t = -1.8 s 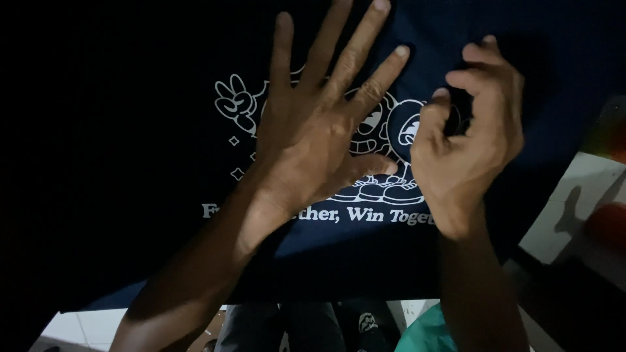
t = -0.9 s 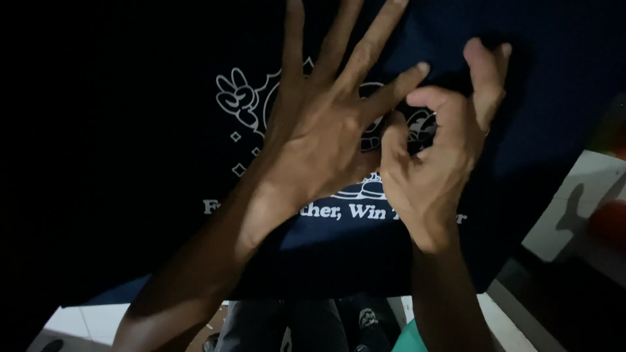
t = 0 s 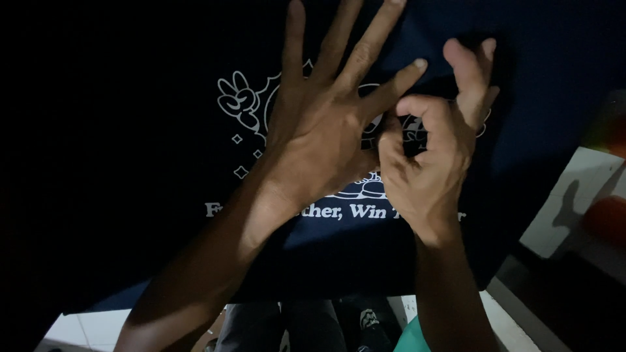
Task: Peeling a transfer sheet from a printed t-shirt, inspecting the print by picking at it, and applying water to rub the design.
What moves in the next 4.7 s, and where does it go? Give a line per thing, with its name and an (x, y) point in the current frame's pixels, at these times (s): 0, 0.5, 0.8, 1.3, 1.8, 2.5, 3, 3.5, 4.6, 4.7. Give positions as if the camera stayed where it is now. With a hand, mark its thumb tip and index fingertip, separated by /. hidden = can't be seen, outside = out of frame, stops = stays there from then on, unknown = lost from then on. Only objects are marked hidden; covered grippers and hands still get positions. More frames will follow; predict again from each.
left hand: (401, 135)/(429, 59) (399, 136)/(426, 59) (406, 135)/(427, 56) (400, 147)/(418, 46) (288, 114)/(210, 30) (301, 261)/(246, 205) (426, 235)/(459, 190) (436, 244)/(478, 177) (439, 241)/(479, 171) (439, 243)/(479, 168)
right hand: (397, 119)/(395, 114) (398, 119)/(400, 104) (399, 121)/(399, 112) (399, 120)/(403, 114) (412, 165)/(439, 108) (424, 262)/(460, 219) (470, 233)/(481, 224) (450, 231)/(445, 221) (441, 228)/(445, 210) (440, 221)/(439, 219)

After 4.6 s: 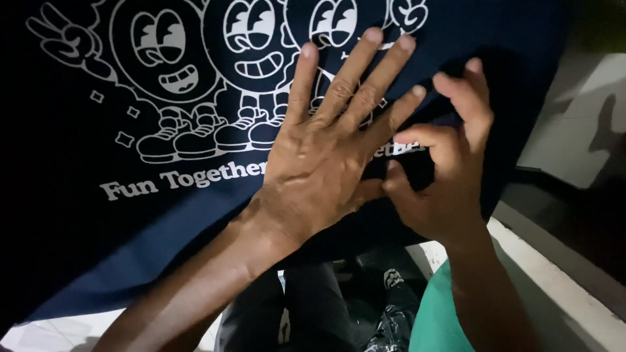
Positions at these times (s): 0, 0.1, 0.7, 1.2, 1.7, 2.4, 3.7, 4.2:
right hand: (390, 162)/(398, 140) (397, 155)/(394, 153) (404, 159)/(396, 154) (402, 145)/(397, 149) (406, 156)/(397, 158) (404, 154)/(391, 157) (398, 156)/(391, 167) (396, 153)/(391, 161)

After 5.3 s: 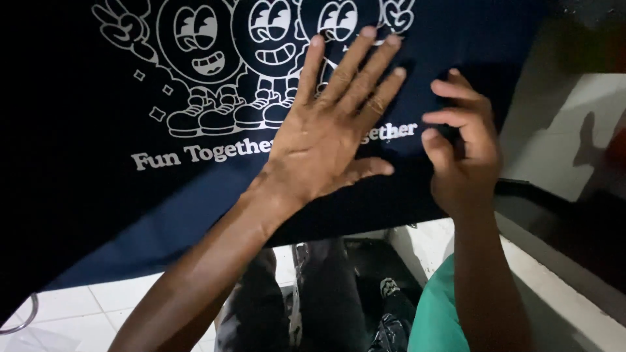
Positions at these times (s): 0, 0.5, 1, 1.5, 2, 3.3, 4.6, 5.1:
left hand: (393, 171)/(406, 66) (373, 169)/(335, 111) (403, 155)/(370, 105) (400, 161)/(372, 103) (409, 156)/(389, 101) (403, 175)/(387, 99) (401, 120)/(411, 68) (401, 116)/(409, 68)
right hand: (430, 130)/(425, 121) (466, 131)/(466, 127) (407, 149)/(404, 146) (407, 141)/(400, 146) (403, 147)/(397, 141) (412, 141)/(401, 142) (412, 142)/(405, 137) (415, 145)/(405, 143)

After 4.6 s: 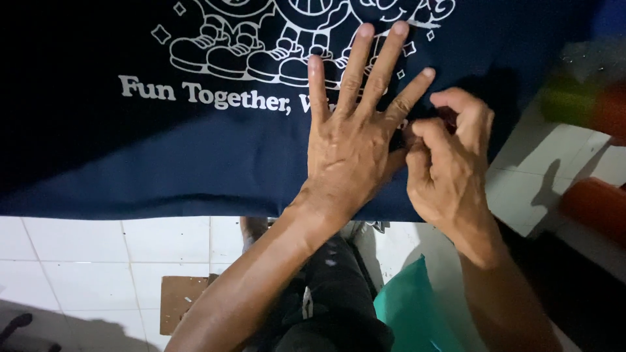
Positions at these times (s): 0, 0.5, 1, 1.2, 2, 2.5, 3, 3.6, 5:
left hand: (413, 115)/(438, 62) (415, 111)/(437, 62) (423, 119)/(435, 62) (412, 112)/(438, 62) (421, 114)/(438, 61) (425, 125)/(437, 61) (419, 112)/(439, 61) (422, 117)/(437, 60) (420, 113)/(436, 60)
right hand: (419, 139)/(414, 133) (422, 143)/(412, 139) (418, 129)/(412, 120) (428, 141)/(413, 133) (426, 147)/(414, 137) (419, 133)/(410, 130) (423, 137)/(411, 129) (423, 134)/(414, 133) (419, 136)/(410, 127)

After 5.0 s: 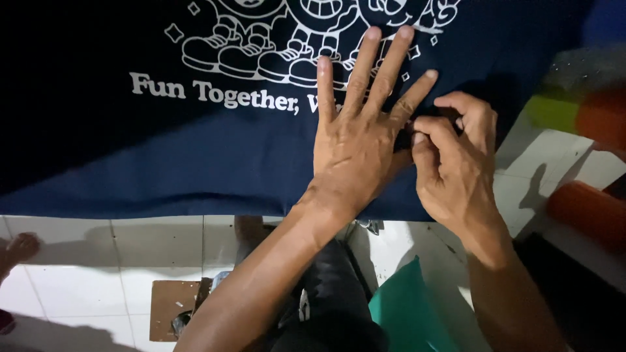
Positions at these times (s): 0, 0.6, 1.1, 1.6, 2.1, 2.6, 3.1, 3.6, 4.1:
left hand: (425, 114)/(443, 62) (429, 133)/(442, 66) (378, 161)/(366, 82) (355, 158)/(316, 89) (374, 177)/(331, 105) (372, 174)/(319, 100) (400, 149)/(415, 63) stops
right hand: (424, 137)/(415, 127) (424, 138)/(416, 130) (366, 201)/(383, 146) (465, 129)/(463, 113) (601, 87)/(610, 51) (523, 93)/(556, 54) (418, 125)/(414, 128) (411, 123)/(410, 122) (412, 119)/(412, 122)

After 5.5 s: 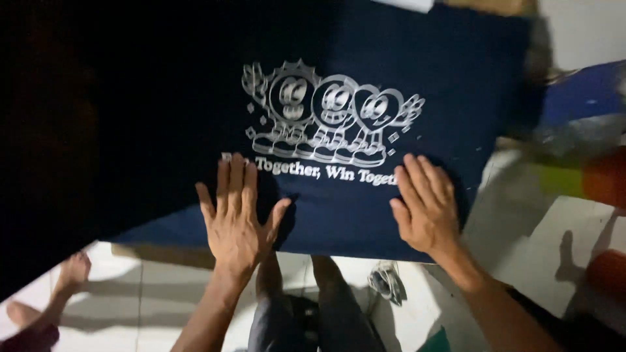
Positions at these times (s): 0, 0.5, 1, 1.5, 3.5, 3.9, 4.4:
left hand: (287, 200)/(250, 163) (292, 207)/(245, 166) (290, 202)/(243, 160) (289, 205)/(245, 162) (408, 216)/(394, 190) outside (436, 222)/(404, 186)
right hand: (392, 201)/(397, 169) (400, 208)/(414, 171) (350, 195)/(378, 142) (401, 200)/(423, 146) (505, 259)/(512, 250) (586, 334)/(591, 330) (414, 192)/(405, 179)

